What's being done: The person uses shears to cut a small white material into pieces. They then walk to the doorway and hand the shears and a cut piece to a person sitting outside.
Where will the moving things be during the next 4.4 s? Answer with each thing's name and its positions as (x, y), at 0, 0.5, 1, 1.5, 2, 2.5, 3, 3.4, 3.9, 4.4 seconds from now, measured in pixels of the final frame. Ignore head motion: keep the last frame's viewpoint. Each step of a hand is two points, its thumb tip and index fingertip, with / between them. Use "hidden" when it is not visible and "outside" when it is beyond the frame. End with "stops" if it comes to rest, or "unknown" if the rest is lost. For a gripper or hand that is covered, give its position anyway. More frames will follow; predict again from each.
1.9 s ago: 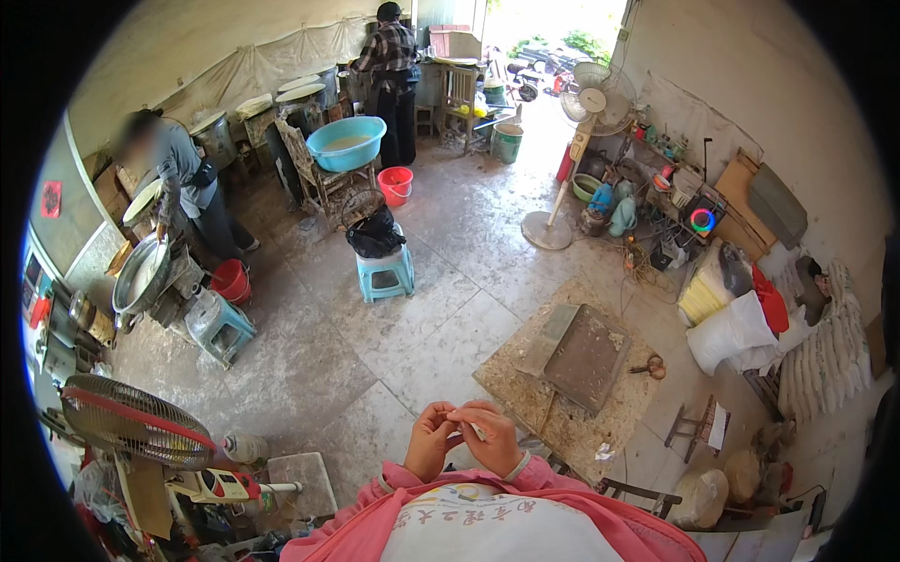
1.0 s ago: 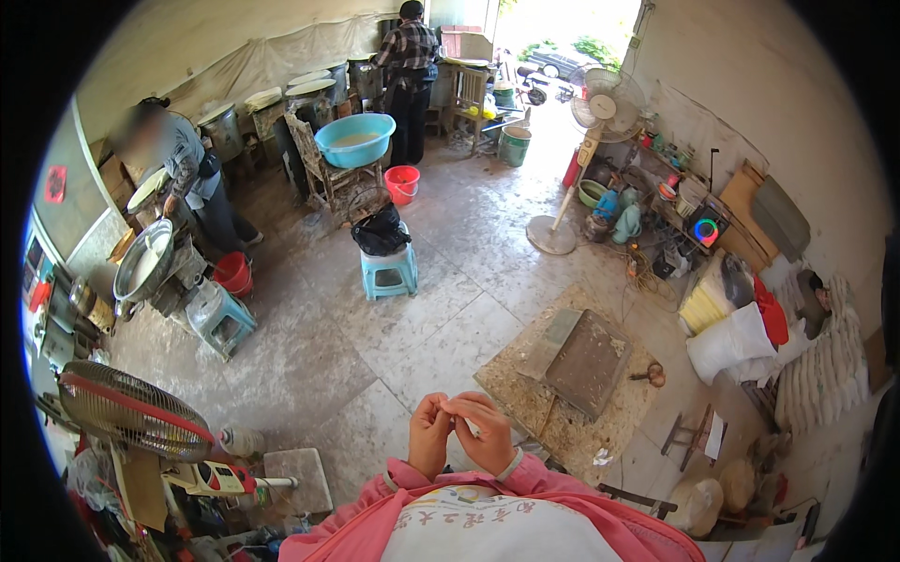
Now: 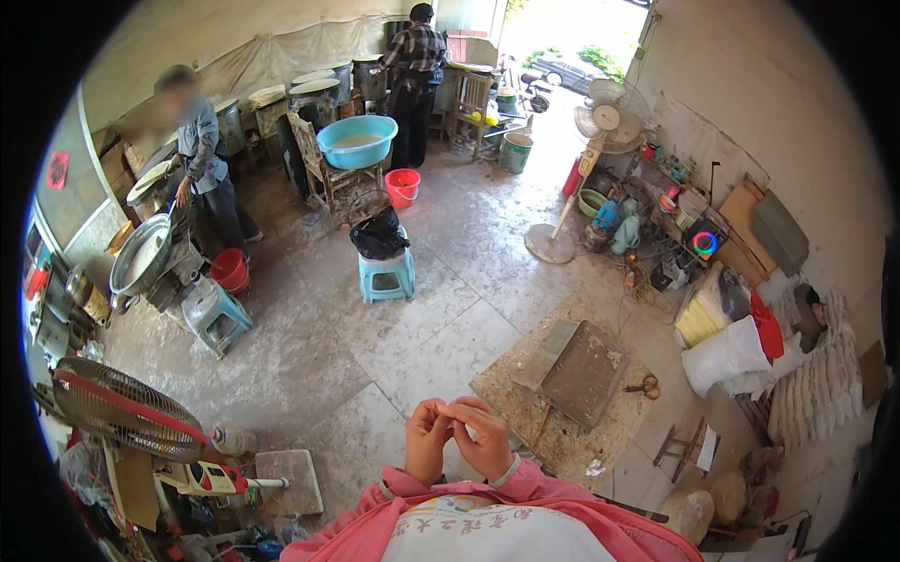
small roll of white tape: (468, 429) (473, 430) (478, 423) (484, 416) (489, 408) (544, 426) (535, 413) (513, 411) (487, 406) (526, 393)
left hand: (446, 410)/(446, 409) (448, 414)/(451, 411) (441, 405)/(442, 405) (446, 403)/(447, 400) (471, 409)/(477, 407) (522, 421)/(529, 428) (526, 419)/(532, 423) (498, 413)/(506, 415) (474, 413)/(481, 406) (465, 419)/(473, 423)
right hand: (459, 421)/(447, 408) (464, 422)/(453, 410) (454, 422)/(441, 404) (461, 416)/(448, 400) (497, 422)/(481, 408) (547, 443)/(537, 424) (546, 430)/(533, 412) (516, 424)/(500, 407) (499, 427)/(479, 413) (536, 415)/(522, 401)

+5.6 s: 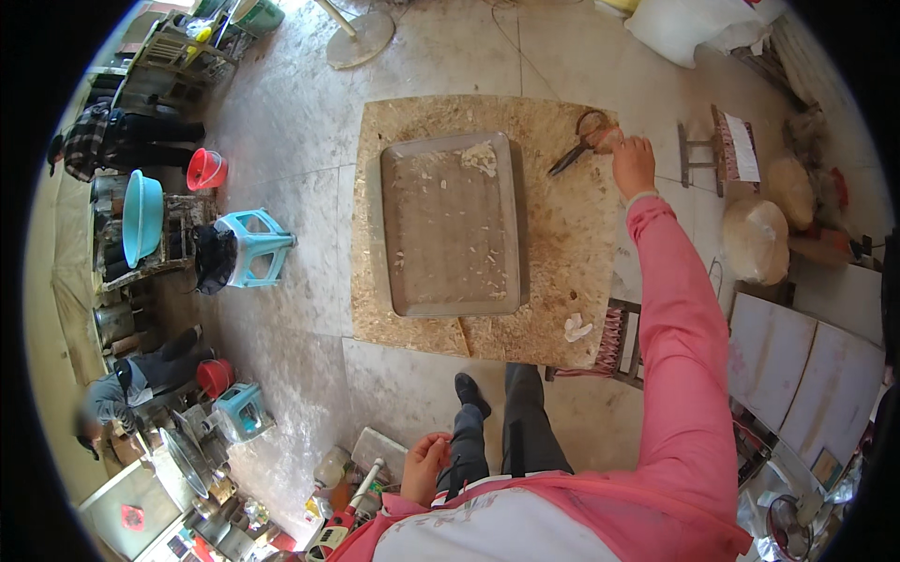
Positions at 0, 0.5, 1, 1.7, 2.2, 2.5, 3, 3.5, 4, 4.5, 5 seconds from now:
large metal shears: (584, 143) (582, 145) (592, 187) (547, 323) (536, 378) (493, 434) (379, 514) (306, 540) (298, 543) (305, 536) (313, 516)
small roll of white tape: hidden hidden hidden hidden (621, 328) (567, 316) (376, 485) (293, 542) (308, 531) (300, 546) (315, 538)
left hand: (442, 440)/(451, 439) (449, 428)/(458, 426) (467, 422)/(478, 419) (553, 333)/(563, 337) (539, 412)/(539, 398) (489, 461)/(496, 443) (401, 543)/(384, 511) (351, 560)/(296, 526) outside/(283, 527) (353, 561)/(288, 525) (331, 533)/(292, 512)
right hand: (622, 151)/(614, 137) (607, 138)/(602, 126) (599, 206)/(618, 200) (557, 345)/(557, 356) (647, 325)/(634, 308) (644, 335)/(621, 306) (431, 519)/(374, 485) outside/(265, 560) outside/(282, 540) (307, 559)/(284, 542) (328, 552)/(304, 531)

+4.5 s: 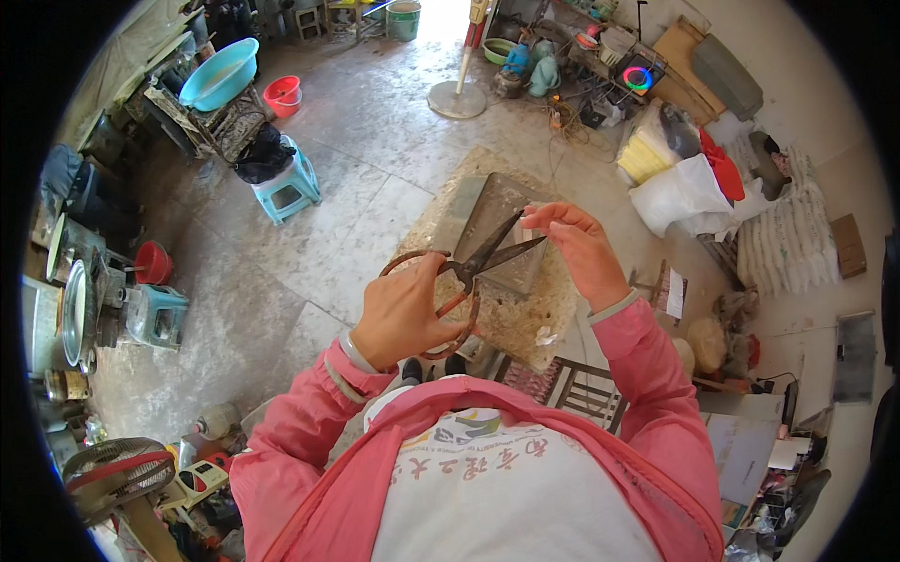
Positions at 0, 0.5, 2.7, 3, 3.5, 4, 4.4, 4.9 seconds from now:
large metal shears: (467, 270) (472, 265) (540, 281) stops
small roll of white tape: (534, 230) (534, 237) (572, 274) stops
left hand: (468, 326)/(444, 263) (456, 298)/(449, 260) (529, 293)/(532, 271) (530, 294)/(531, 273) (529, 293)/(530, 274) (534, 307)/(529, 275) (541, 316)/(532, 269) (538, 316)/(531, 265)
right hand: (555, 225)/(538, 217) (552, 238)/(536, 228) (582, 279)/(576, 271) (581, 280)/(576, 272) (581, 281)/(575, 274) (580, 281)/(574, 272) (581, 277)/(574, 268) (578, 273)/(573, 266)

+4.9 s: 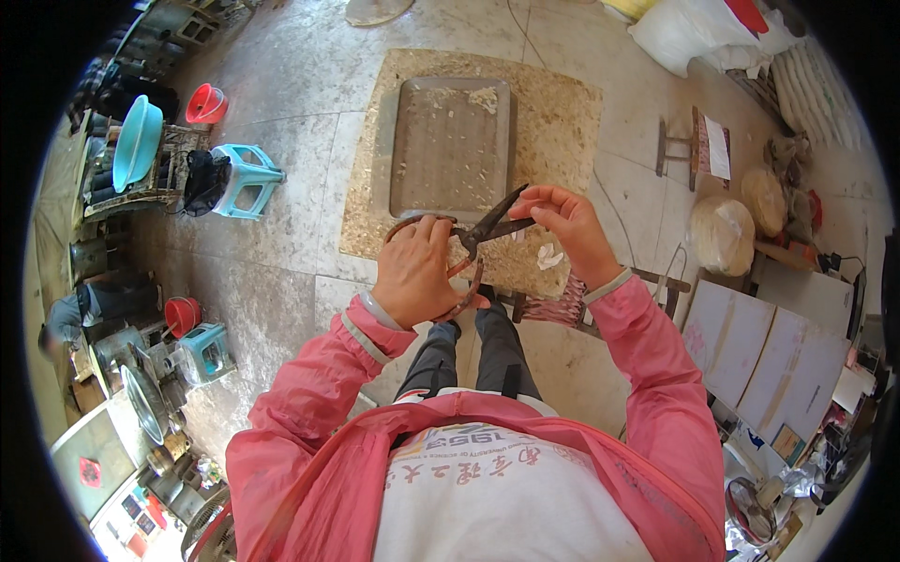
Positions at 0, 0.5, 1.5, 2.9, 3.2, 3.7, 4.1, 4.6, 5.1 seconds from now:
large metal shears: (471, 239) (461, 251) (425, 272) (305, 357) (294, 366) (287, 375) (265, 377) (257, 370) (251, 365)
small roll of white tape: (522, 219) (525, 212) (528, 201) (351, 247) (328, 259) (313, 276) (277, 296) (259, 293) (242, 301)
left hand: (481, 300)/(451, 225) (477, 312)/(441, 240) (456, 338)/(404, 272) (347, 407)/(305, 360) (337, 414)/(300, 364) (326, 414)/(287, 373) (314, 425)/(259, 374) (300, 420)/(254, 365) (297, 417)/(246, 358)
right hand: (534, 209)/(523, 198) (551, 198)/(536, 193) (538, 198)/(530, 181) (340, 215)/(339, 170) (312, 221)/(302, 186) (299, 240)/(285, 215) (268, 255)/(244, 243) (262, 261)/(237, 251) (253, 289)/(236, 284)

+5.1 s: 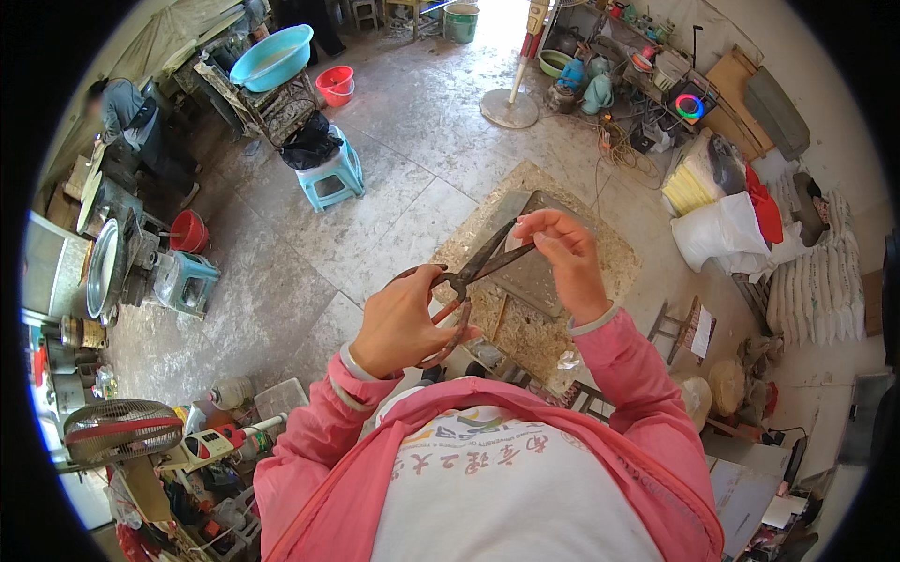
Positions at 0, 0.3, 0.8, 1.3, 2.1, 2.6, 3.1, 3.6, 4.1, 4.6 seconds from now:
large metal shears: (458, 281) (456, 280) (464, 274) (465, 271) (428, 312) (417, 314) (425, 308) (447, 302) (438, 319) (455, 331)
small roll of white tape: (516, 239) (517, 233) (520, 233) (519, 253) (513, 267) (502, 274) (514, 263) (529, 259) (535, 262) (530, 271)
left hand: (477, 336)/(443, 276) (475, 330)/(439, 273) (476, 319)/(446, 267) (466, 302)/(445, 273) (441, 339)/(414, 317) (431, 341)/(403, 322) (434, 337)/(406, 311) (459, 335)/(425, 306) (450, 348)/(422, 323) (472, 357)/(440, 335)
right hand: (538, 238)/(527, 228) (543, 235)/(531, 229) (543, 231)/(527, 225) (539, 236)/(524, 232) (535, 250)/(523, 248) (524, 253)/(513, 253) (538, 248)/(524, 242) (554, 245)/(542, 236) (549, 242)/(542, 236) (543, 251)/(537, 242)

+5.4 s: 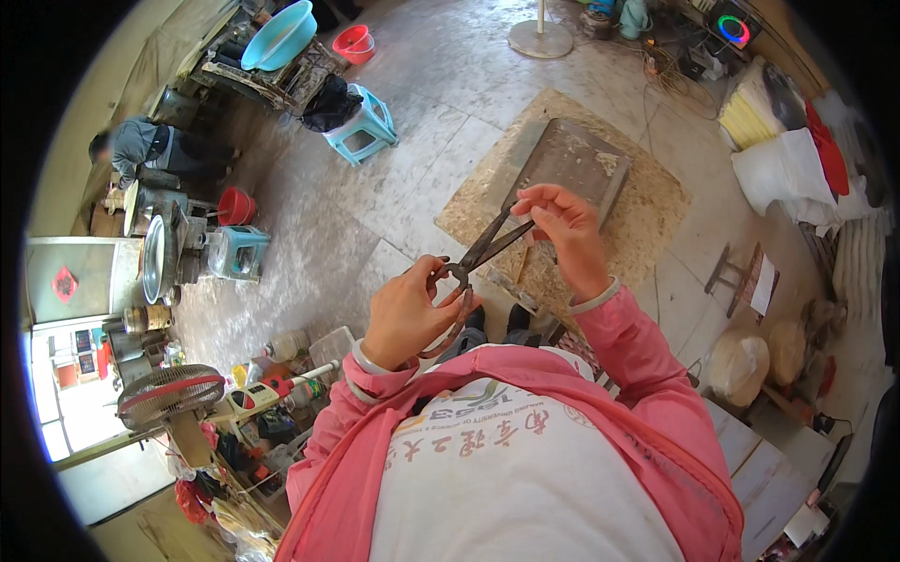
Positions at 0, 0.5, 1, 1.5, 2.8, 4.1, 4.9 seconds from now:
large metal shears: (460, 270) (474, 258) (468, 252) (469, 248) (463, 255) (456, 261) (524, 265)
small roll of white tape: (526, 225) (538, 222) (556, 221) (565, 220) (572, 223) (573, 223) (587, 243)
left hand: (472, 297)/(443, 274) (485, 286)/(458, 264) (468, 280)/(453, 259) (467, 272)/(451, 259) (459, 280)/(448, 257) (464, 319)/(441, 261) (533, 283)/(525, 273)
right hand: (537, 209)/(526, 196) (537, 226)/(534, 203) (547, 235)/(544, 222) (551, 233)/(549, 218) (559, 232)/(545, 214) (571, 229)/(559, 207) (573, 281)/(571, 257)

